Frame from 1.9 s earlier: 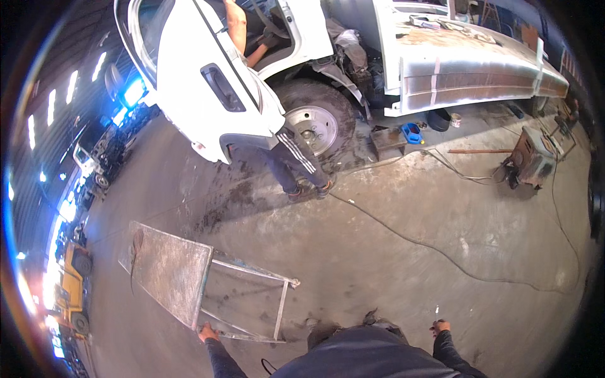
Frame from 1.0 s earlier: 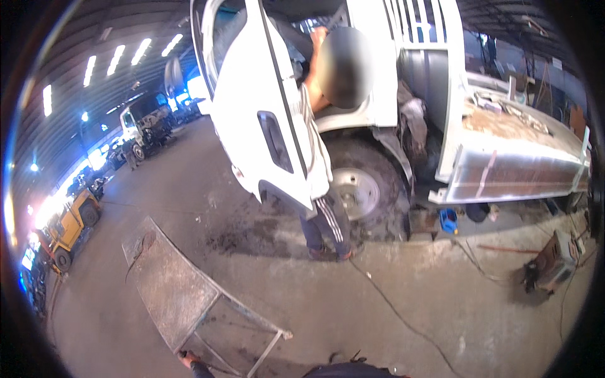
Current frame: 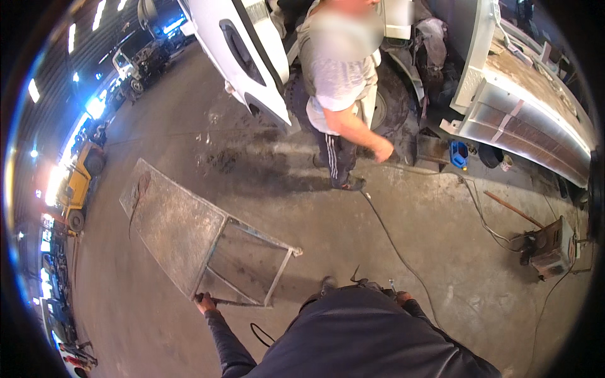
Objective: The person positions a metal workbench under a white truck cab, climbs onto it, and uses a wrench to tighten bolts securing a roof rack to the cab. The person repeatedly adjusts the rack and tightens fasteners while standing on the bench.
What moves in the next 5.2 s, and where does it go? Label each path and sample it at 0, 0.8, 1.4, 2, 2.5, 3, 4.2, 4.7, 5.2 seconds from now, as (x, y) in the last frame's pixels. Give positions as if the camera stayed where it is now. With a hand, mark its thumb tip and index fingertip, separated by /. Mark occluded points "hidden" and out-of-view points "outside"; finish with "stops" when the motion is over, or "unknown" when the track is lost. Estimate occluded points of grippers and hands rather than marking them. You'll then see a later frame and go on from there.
metal workbench: (174, 225) (170, 220) (170, 220) (170, 220) (170, 220) (170, 220) (170, 220) (170, 220) (247, 207)
silver wrench: (393, 287) (413, 285) (419, 258) (415, 234) (414, 263) (407, 271) (406, 257) (404, 256) (393, 248)
white truck door: (236, 43) (236, 43) (236, 43) (255, 23) (290, 12) (293, 29) stops
left hand: (205, 292)/(198, 289) (261, 227)/(258, 220) (292, 134)/(274, 122) (321, 125)/(309, 106) (366, 84)/(354, 64) (348, 169)/(349, 162) (289, 243)/(290, 242) (244, 251)/(235, 251) (247, 218)/(249, 221)
right hand: (393, 297)/(391, 299) (411, 292)/(407, 293) (418, 262)/(416, 265) (415, 240)/(413, 243) (410, 266)/(409, 268) (400, 279)/(400, 280) (403, 265)/(401, 267) (403, 263)/(399, 263) (394, 251)/(392, 253)

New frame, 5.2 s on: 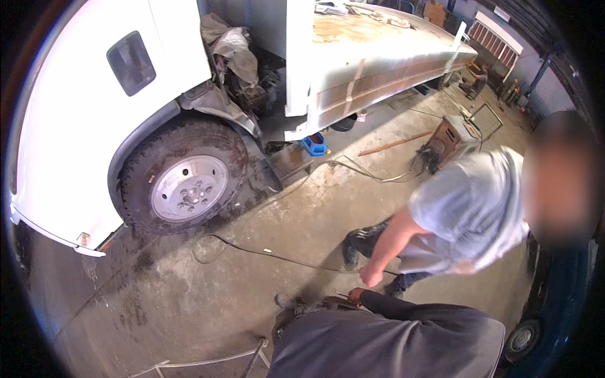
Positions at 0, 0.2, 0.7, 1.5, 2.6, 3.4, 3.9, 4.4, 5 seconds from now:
metal workbench: (203, 369) outside outside outside outside outside outside outside (212, 375)
silver wrench: (344, 296) (332, 275) (291, 278) (204, 277) hidden (241, 252) (215, 280) (232, 293) (222, 285)
left hand: outside outside (234, 376)/outside (228, 371)/(229, 374) (232, 367)/(237, 368) (302, 293)/(294, 303) (317, 351)/(317, 364) (315, 357)/(315, 362) (317, 361)/(322, 364)
right hand: (347, 297)/(346, 300) (332, 279)/(333, 282) (206, 258)/(211, 257) (196, 288)/(197, 287) (259, 223)/(260, 225) (234, 255)/(229, 264) (230, 289)/(224, 297) (247, 298)/(232, 296) (236, 294)/(226, 291)

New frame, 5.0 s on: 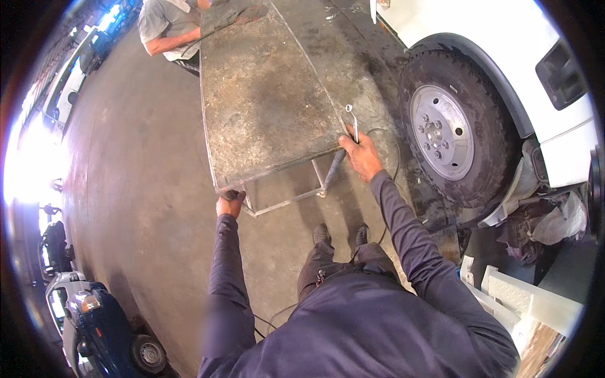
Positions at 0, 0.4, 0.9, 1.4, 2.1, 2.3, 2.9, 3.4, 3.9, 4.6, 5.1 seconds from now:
metal workbench: (265, 90) (273, 96) (299, 93) (347, 82) (356, 68) stops
silver wrench: (354, 127) (389, 107) (421, 134) (483, 180) (244, 207) (222, 197) (210, 161) (209, 99) (206, 74) (212, 144) (197, 118)
left hand: (245, 192)/(240, 195) (285, 211)/(277, 209) (287, 224)/(279, 219) (322, 254)/(319, 239) (216, 264)/(217, 256) (209, 262)/(211, 256) (195, 210)/(200, 207) (188, 155)/(194, 153) (212, 55)/(219, 53) (270, 2)/(276, 9) (279, 1)/(287, 2)
right hand: (343, 137)/(347, 130) (377, 113)/(374, 114) (412, 143)/(407, 141) (473, 184)/(469, 180) (240, 225)/(243, 216) (217, 208)/(221, 203) (207, 165)/(213, 168) (208, 101)/(209, 105) (197, 81)/(203, 81) (204, 144)/(211, 148) (186, 120)/(193, 124)

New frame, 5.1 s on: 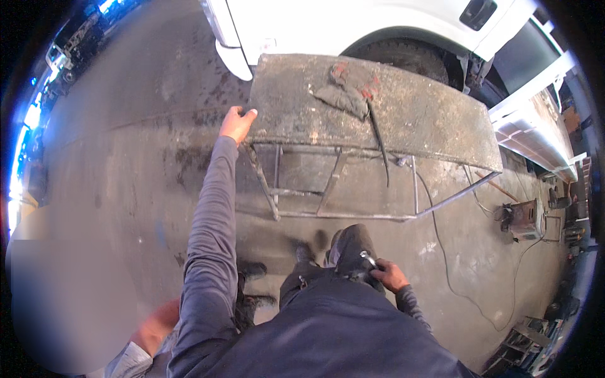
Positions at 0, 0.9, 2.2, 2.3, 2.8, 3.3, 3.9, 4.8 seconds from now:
silver wrench: (372, 261) (395, 75) (415, 131) (417, 150) (418, 168) (433, 73) outside hidden
left hand: (254, 111)/(239, 110) (258, 122)/(241, 124) unknown
right hand: (375, 272)/(374, 267) (401, 81)/(397, 76) (417, 138)/(419, 129) (423, 159)/(421, 141) (416, 170)/(414, 154) (429, 72)/(430, 77) outside unknown

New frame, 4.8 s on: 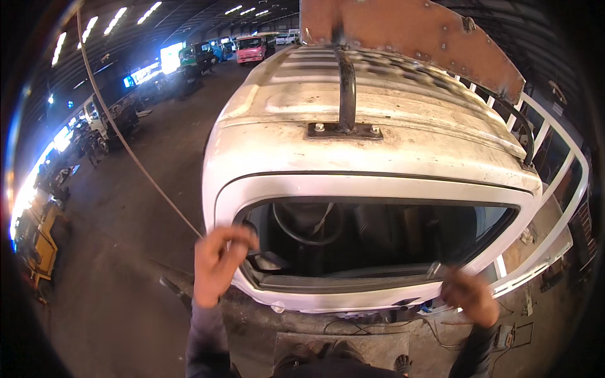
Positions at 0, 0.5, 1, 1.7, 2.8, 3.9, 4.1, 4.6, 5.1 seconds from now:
silver wrench: (440, 272) (448, 73) (578, 229) (497, 150) (378, 140) (358, 109) (370, 120) (354, 166) (339, 129)
left hand: (247, 247)/(251, 241) (318, 38)/(281, 17) (240, 3)/outside (257, 10)/(253, 7) (307, 124)/(314, 119) (305, 126)/(318, 111) (305, 123)/(316, 113) (305, 134)/(312, 124) (315, 126)/(314, 120)
right hand: (446, 292)/(440, 278) (458, 94)/(451, 72) (570, 226)/(574, 213) (500, 174)/(497, 151) (342, 147)/(342, 137) (355, 115)/(340, 112) (359, 131)/(348, 127) (385, 181)/(381, 146) (371, 142)/(369, 129)

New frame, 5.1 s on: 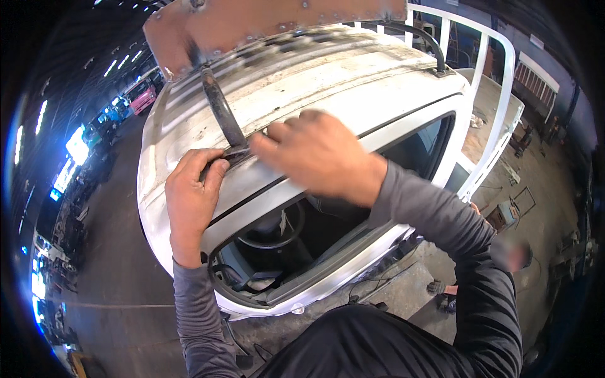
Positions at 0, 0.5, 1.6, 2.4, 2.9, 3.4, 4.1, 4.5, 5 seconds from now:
silver wrench: (244, 151) (240, 160) (228, 169) (233, 154) (236, 146) (225, 154) (210, 164) (215, 156) (223, 144)
left hand: (223, 160)/(220, 154) (217, 163)/(217, 155) (211, 170)/(213, 160) (201, 164)/(198, 160) (204, 156)/(199, 158) (209, 161)/(200, 157) (211, 137)/(205, 134) (220, 148)/(214, 137) (225, 145)/(217, 143)
right hand: (278, 146)/(270, 136) (277, 191)/(280, 174) (256, 227)/(257, 200) (261, 195)/(271, 184) (282, 149)/(277, 142) (236, 196)/(240, 183) (381, 308)/(384, 306) (351, 163)/(352, 136) (231, 197)/(238, 175)

